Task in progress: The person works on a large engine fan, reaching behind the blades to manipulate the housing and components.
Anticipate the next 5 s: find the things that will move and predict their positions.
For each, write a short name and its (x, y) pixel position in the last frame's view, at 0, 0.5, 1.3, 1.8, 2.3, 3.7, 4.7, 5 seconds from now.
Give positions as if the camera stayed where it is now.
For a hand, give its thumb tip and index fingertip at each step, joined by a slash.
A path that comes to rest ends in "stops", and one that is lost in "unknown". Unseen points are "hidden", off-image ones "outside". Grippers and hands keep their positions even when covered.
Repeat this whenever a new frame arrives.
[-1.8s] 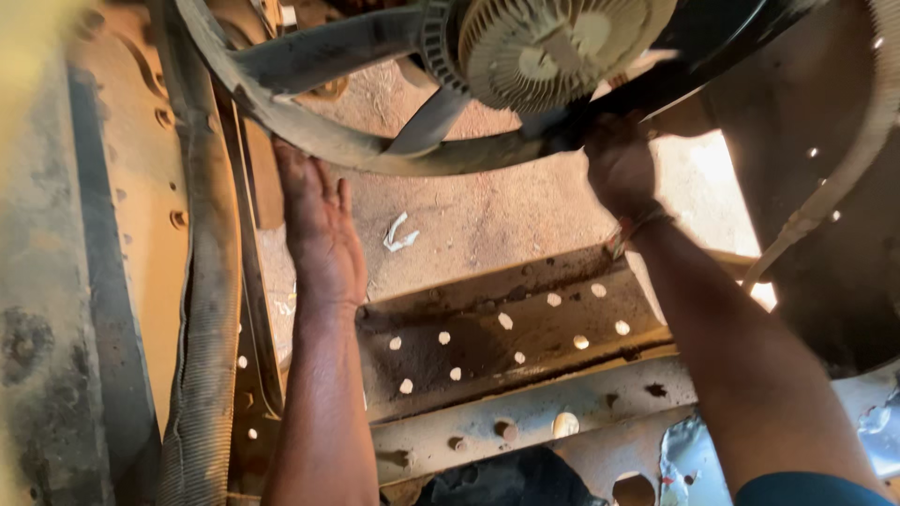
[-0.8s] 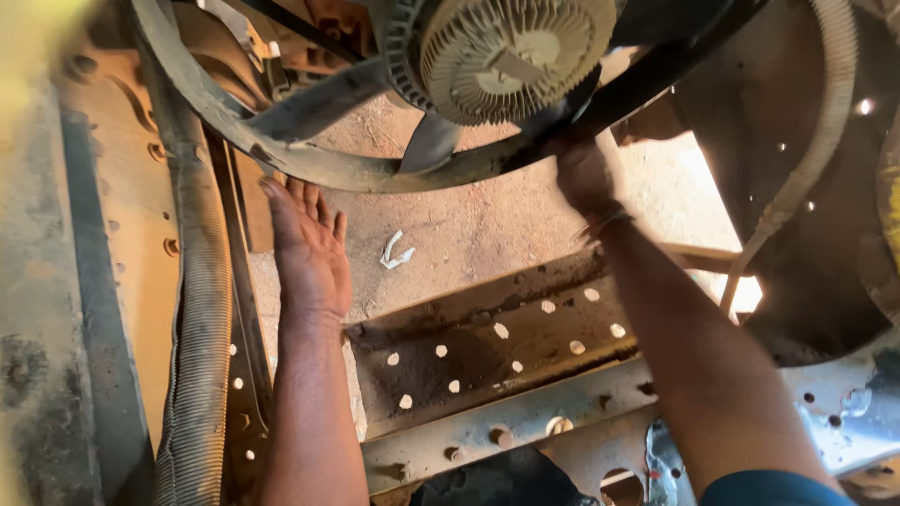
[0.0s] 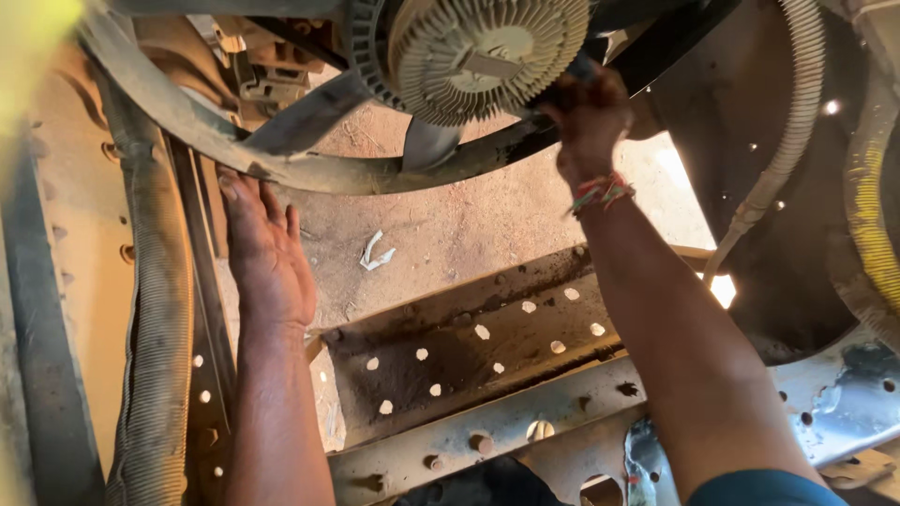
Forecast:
dark blue rag: (565, 87) (568, 104) (512, 132) (483, 156) (554, 111) (457, 178) (490, 131) (487, 133)
left hand: (230, 201)/(222, 156) (229, 200)/(231, 161) (227, 205)/(241, 163) (215, 202)/(205, 156) (241, 204)/(244, 164) (240, 196)/(254, 161) (239, 190)/(207, 157) (242, 199)/(210, 159)
right hand: (571, 86)/(574, 73) (591, 98)/(584, 96) (541, 106)/(549, 102) (493, 195)/(489, 156) (544, 159)/(547, 104) (500, 148)/(495, 145) (485, 131)/(494, 104) (466, 143)/(490, 90)

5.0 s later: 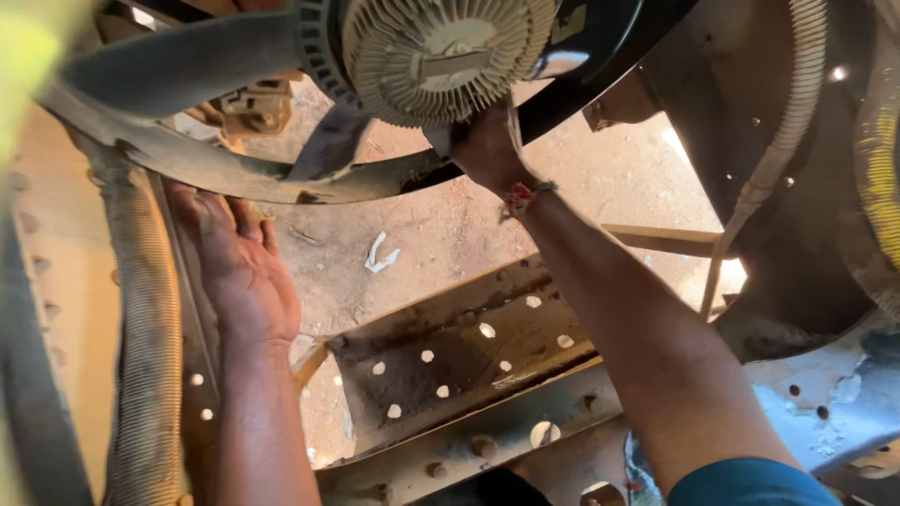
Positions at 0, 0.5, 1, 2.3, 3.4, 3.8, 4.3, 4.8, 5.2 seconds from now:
dark blue rag: (464, 129) (446, 137) (427, 144) (434, 132) (456, 146) (516, 105) (528, 98) (550, 115) (496, 131)
left hand: (199, 220)/(170, 178) (196, 214)/(174, 174) (237, 201)/(196, 167) (182, 207)/(154, 162) (211, 204)/(170, 164) (216, 205)/(204, 166) (219, 204)/(232, 168) (223, 201)/(225, 168) (232, 203)/(239, 175)
right hand: (443, 141)/(464, 85) (426, 163)/(459, 100) (368, 167)/(455, 104) (386, 144)/(480, 107) (457, 157)/(444, 145) (512, 132)/(511, 97) (533, 160)/(520, 113) (535, 123)/(532, 107) (468, 158)/(460, 142)

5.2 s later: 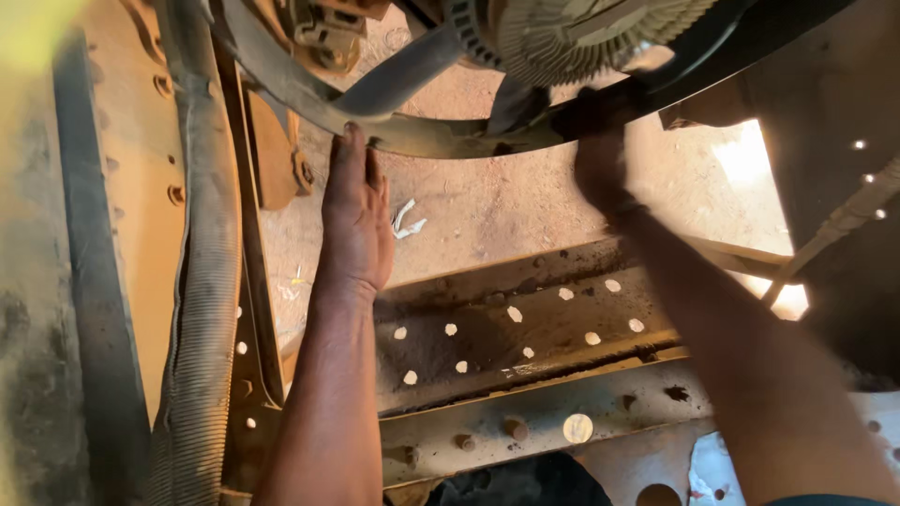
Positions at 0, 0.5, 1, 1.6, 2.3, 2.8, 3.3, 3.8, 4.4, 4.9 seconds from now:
black engine fan with finned hub: (598, 17) outside outside outside outside outside outside outside outside outside
dark blue rag: (593, 112) (532, 126) (563, 130) (600, 116) (667, 43) (724, 15) (680, 24) (600, 78) (680, 9) (645, 77)
left hand: (351, 144)/(341, 119) (350, 144)/(356, 126) (327, 123)/(245, 88) (349, 131)/(307, 114) (372, 129)/(281, 99) (384, 147)/(317, 107) (384, 148)/(337, 108) (379, 149)/(370, 124) (384, 149)/(380, 151) (342, 123)/(258, 108)
right hand: (557, 138)/(551, 120) (522, 161)/(514, 151) (569, 133)/(557, 134) (593, 107)/(592, 111) (612, 83)/(658, 34) (660, 37)/(660, 8) (647, 56)/(665, 18) (595, 74)/(605, 73) (665, 30)/(662, 27) (643, 88)/(656, 79)

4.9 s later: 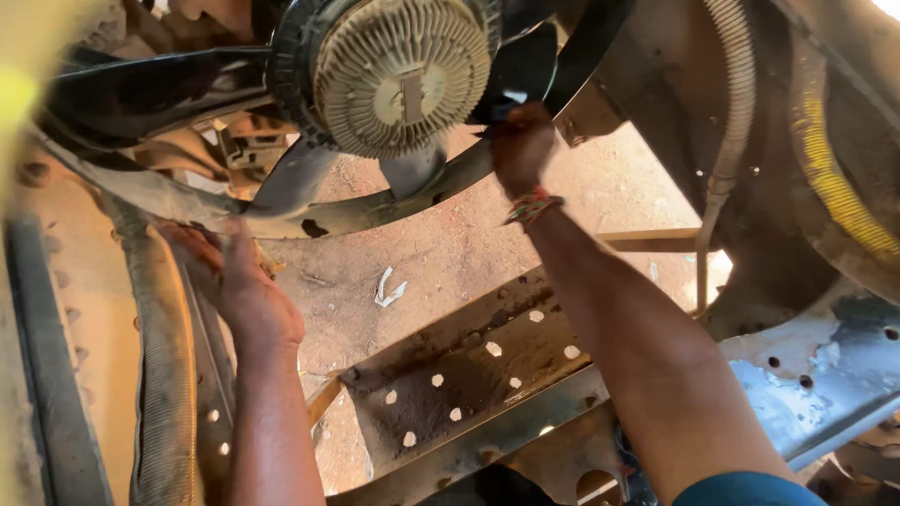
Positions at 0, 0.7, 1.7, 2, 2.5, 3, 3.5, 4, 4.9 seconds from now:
black engine fan with finned hub: (399, 76) (395, 82) (392, 77) (388, 78) (395, 77) (395, 70) (397, 52) (396, 79) (390, 69)
dark blue rag: (503, 112) (475, 154) (506, 134) (505, 130) (487, 153) (542, 89) (533, 89) (477, 138) (487, 97)
left hand: (223, 226)/(157, 228) (241, 226)/(174, 222) (246, 230)/(215, 209) (247, 234)/(219, 204) (257, 233)/(235, 200) (260, 233)/(261, 205) (262, 234)/(259, 214) (214, 217)/(123, 202) (256, 228)/(160, 217)
right hand: (505, 121)/(512, 112) (489, 166)/(480, 135) (504, 187)/(504, 128) (513, 190)/(496, 147) (503, 185)/(490, 155) (528, 120)/(530, 103) (541, 149)/(532, 126) (460, 147)/(462, 118) (460, 130)/(470, 83)

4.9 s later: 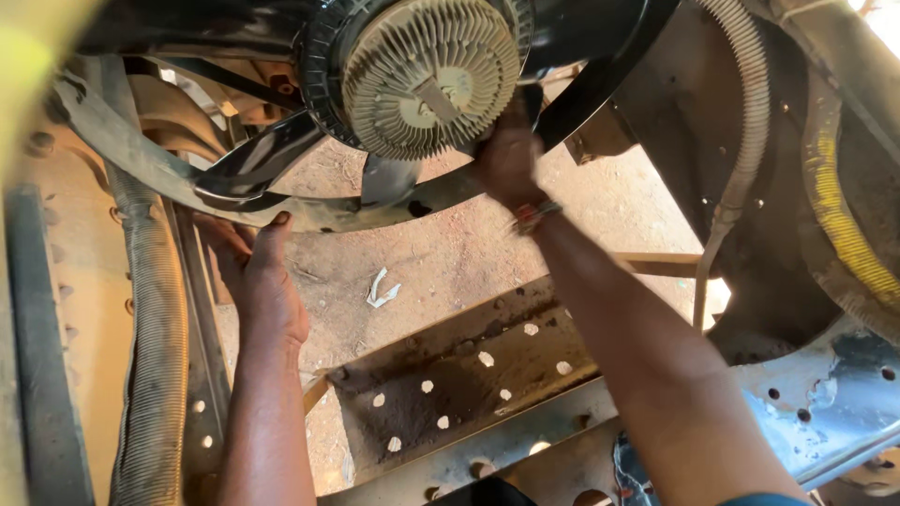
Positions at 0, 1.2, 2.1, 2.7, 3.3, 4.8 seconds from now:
dark blue rag: (513, 112) (485, 143) (494, 128) (466, 152) (478, 136) (521, 106)
left hand: (283, 224)/(189, 206) (303, 232)/(251, 199) (300, 226)/(273, 190) (256, 219)/(247, 211) (282, 215)/(208, 202) (292, 222)/(181, 210)
right hand: (483, 142)/(498, 98) (451, 176)/(502, 124) (506, 113)/(504, 121) (467, 140)/(470, 130) (467, 151)/(470, 137) (496, 133)/(514, 101)

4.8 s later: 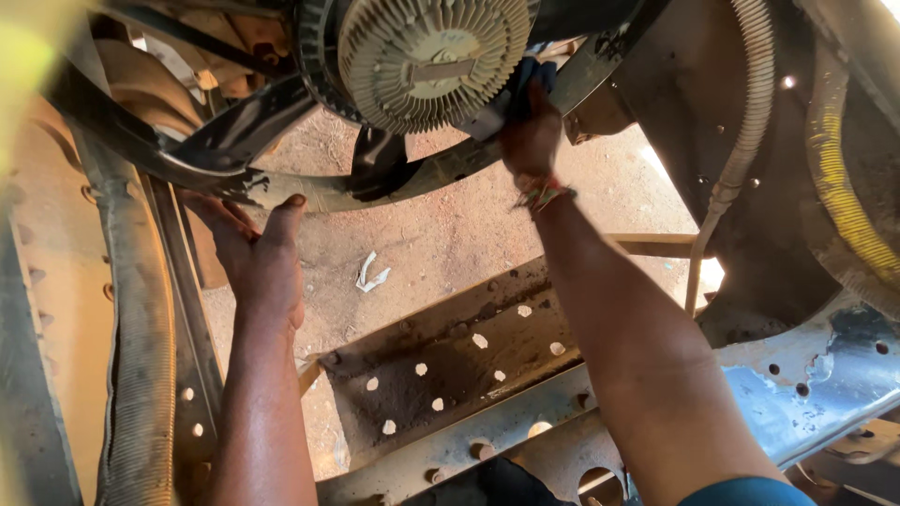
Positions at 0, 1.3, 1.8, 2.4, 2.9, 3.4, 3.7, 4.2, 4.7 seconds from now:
dark blue rag: (529, 84) (551, 110) (594, 88) (528, 132) (502, 147) (527, 67) (536, 67) (514, 110) (502, 103)
left hand: (297, 201)/(177, 187) (295, 201)/(187, 178) (285, 200)/(180, 170) (291, 192)/(179, 179) (285, 192)/(177, 186) (288, 201)/(197, 174) (295, 199)/(206, 175) (293, 203)/(239, 167) (294, 202)/(250, 164)
right hand: (503, 113)/(522, 79) (553, 121)/(557, 114) (602, 100)/(605, 94) (518, 147)/(521, 145) (518, 132)/(514, 132) (522, 82)/(520, 77) (519, 91)/(517, 80) (477, 140)/(502, 105) (476, 115)/(492, 101)

